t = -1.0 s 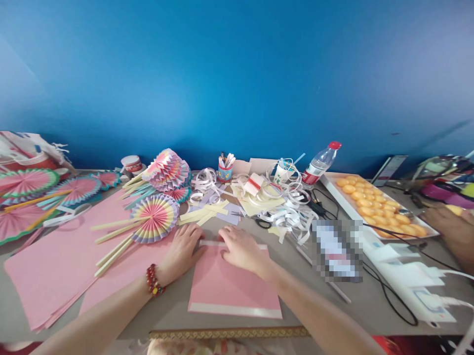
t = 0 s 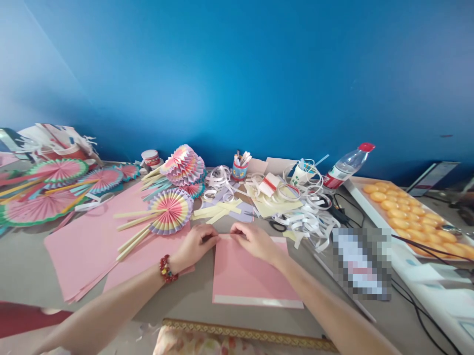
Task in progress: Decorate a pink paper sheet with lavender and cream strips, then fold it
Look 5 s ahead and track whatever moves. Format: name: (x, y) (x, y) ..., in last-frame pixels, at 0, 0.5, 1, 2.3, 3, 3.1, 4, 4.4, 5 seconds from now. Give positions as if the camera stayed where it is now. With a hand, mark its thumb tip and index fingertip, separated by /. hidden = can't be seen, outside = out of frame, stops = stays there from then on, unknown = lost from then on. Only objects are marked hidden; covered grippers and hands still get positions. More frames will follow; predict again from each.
small pink paper sheet: (254, 269) (249, 259) (249, 255) (252, 257) (252, 256) (252, 257) (250, 257) (248, 242) (241, 249)
white tape backing strip: (250, 238) (247, 232) (247, 230) (248, 231) (248, 230) (248, 230) (250, 231) (253, 212) (308, 200)
white tape backing strip: (258, 302) (246, 285) (248, 279) (252, 281) (252, 280) (253, 280) (251, 282) (252, 263) (243, 279)
left hand: (220, 236)/(217, 243) (219, 237)/(217, 242) (220, 236)/(221, 240) (220, 237)/(221, 242) (220, 236)/(221, 242) (220, 237)/(221, 242) (218, 235)/(218, 241) (212, 226)/(210, 234) (209, 223)/(207, 230)
right hand: (235, 235)/(232, 238) (225, 235)/(221, 237) (225, 236)/(222, 238) (224, 240)/(222, 240) (227, 238)/(223, 240) (226, 239)/(223, 239) (232, 231)/(230, 236) (263, 211)/(262, 214) unknown

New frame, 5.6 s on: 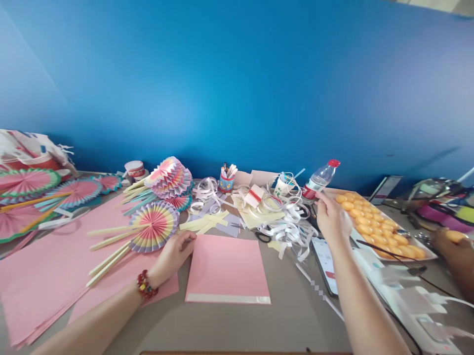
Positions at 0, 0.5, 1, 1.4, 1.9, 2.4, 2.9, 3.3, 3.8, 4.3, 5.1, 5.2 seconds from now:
small pink paper sheet: (227, 267) (228, 259) (229, 262) (243, 247) (246, 262) (240, 264) stops
white tape backing strip: (227, 299) (229, 289) (231, 287) (240, 270) (242, 289) (239, 292) (225, 280) stops
left hand: (195, 240)/(195, 244) (194, 238)/(195, 238) (197, 243)/(201, 241) (210, 265)/(201, 271) (207, 272)/(197, 279) (205, 277)/(197, 281) (207, 271)/(203, 282) (208, 272)/(205, 282) stops
right hand: (321, 200)/(315, 193) (241, 232)/(233, 215) (226, 243)/(211, 218) (244, 230)/(230, 208) (242, 238)/(227, 219) (236, 239)/(223, 222) (214, 275)/(210, 279) (213, 276)/(212, 282) stops

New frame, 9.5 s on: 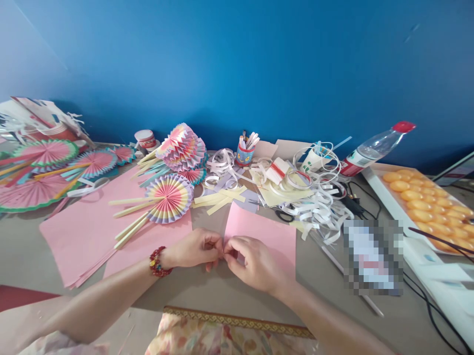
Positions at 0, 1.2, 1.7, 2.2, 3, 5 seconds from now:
small pink paper sheet: (260, 247) (259, 247) (259, 248) (260, 246) (260, 246) (245, 253)
white tape backing strip: (240, 258) (240, 258) (239, 258) (237, 254) (242, 258) (331, 196)
left hand: (221, 255)/(219, 259) (222, 256)/(219, 259) (222, 256)/(219, 258) (220, 254)/(220, 257) (228, 241)/(220, 253) (210, 255)/(197, 265)
right hand: (231, 256)/(229, 260) (232, 257)/(229, 260) (232, 257)/(230, 260) (235, 255)/(234, 258) (233, 259)/(231, 261) (340, 184)/(340, 186)

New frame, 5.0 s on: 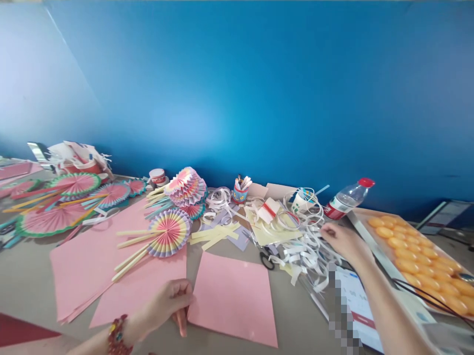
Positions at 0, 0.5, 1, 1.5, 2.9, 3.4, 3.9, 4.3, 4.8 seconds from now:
small pink paper sheet: (233, 295) (234, 294) (227, 287) (232, 291) (231, 290) (234, 295) stops
lavender paper strip: hidden hidden hidden hidden (226, 215) (226, 217) (222, 206) (204, 196) (231, 241)
left hand: (200, 294)/(187, 304) (202, 299)/(188, 309) (196, 290)/(183, 303) (192, 277)/(179, 291) (219, 213)/(218, 216) (221, 219)/(218, 218) (215, 206)/(216, 208) (200, 189)/(201, 191) (224, 234)/(227, 239)
right hand: (323, 228)/(323, 230) (284, 237)/(277, 230) (273, 251)/(262, 247) (274, 238)/(270, 237) (270, 280)/(260, 282) (269, 286)/(262, 289) (266, 284)/(262, 288) (264, 279)/(262, 285) (265, 269)/(259, 249)

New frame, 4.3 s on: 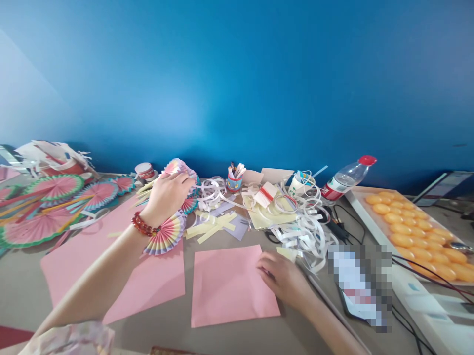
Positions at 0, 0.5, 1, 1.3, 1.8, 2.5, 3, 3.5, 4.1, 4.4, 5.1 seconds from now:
lavender paper strip: (194, 190) (224, 237) (228, 257) (229, 261) (222, 267) (221, 258) (221, 258) (221, 255) stops
left hand: (187, 183)/(190, 186) (216, 230)/(220, 235) (213, 250)/(218, 251) (203, 254)/(205, 256) (196, 265)/(199, 262) (193, 256)/(194, 256) (192, 258)/(193, 257) (191, 257)/(193, 254) stops
right hand: (261, 268)/(259, 273) (261, 259)/(255, 240) (247, 261)/(252, 268) (251, 260)/(248, 259) (249, 266)/(243, 266) (248, 258)/(244, 258) (248, 259)/(246, 258) (246, 254)/(245, 255) (247, 252)/(246, 251) stops

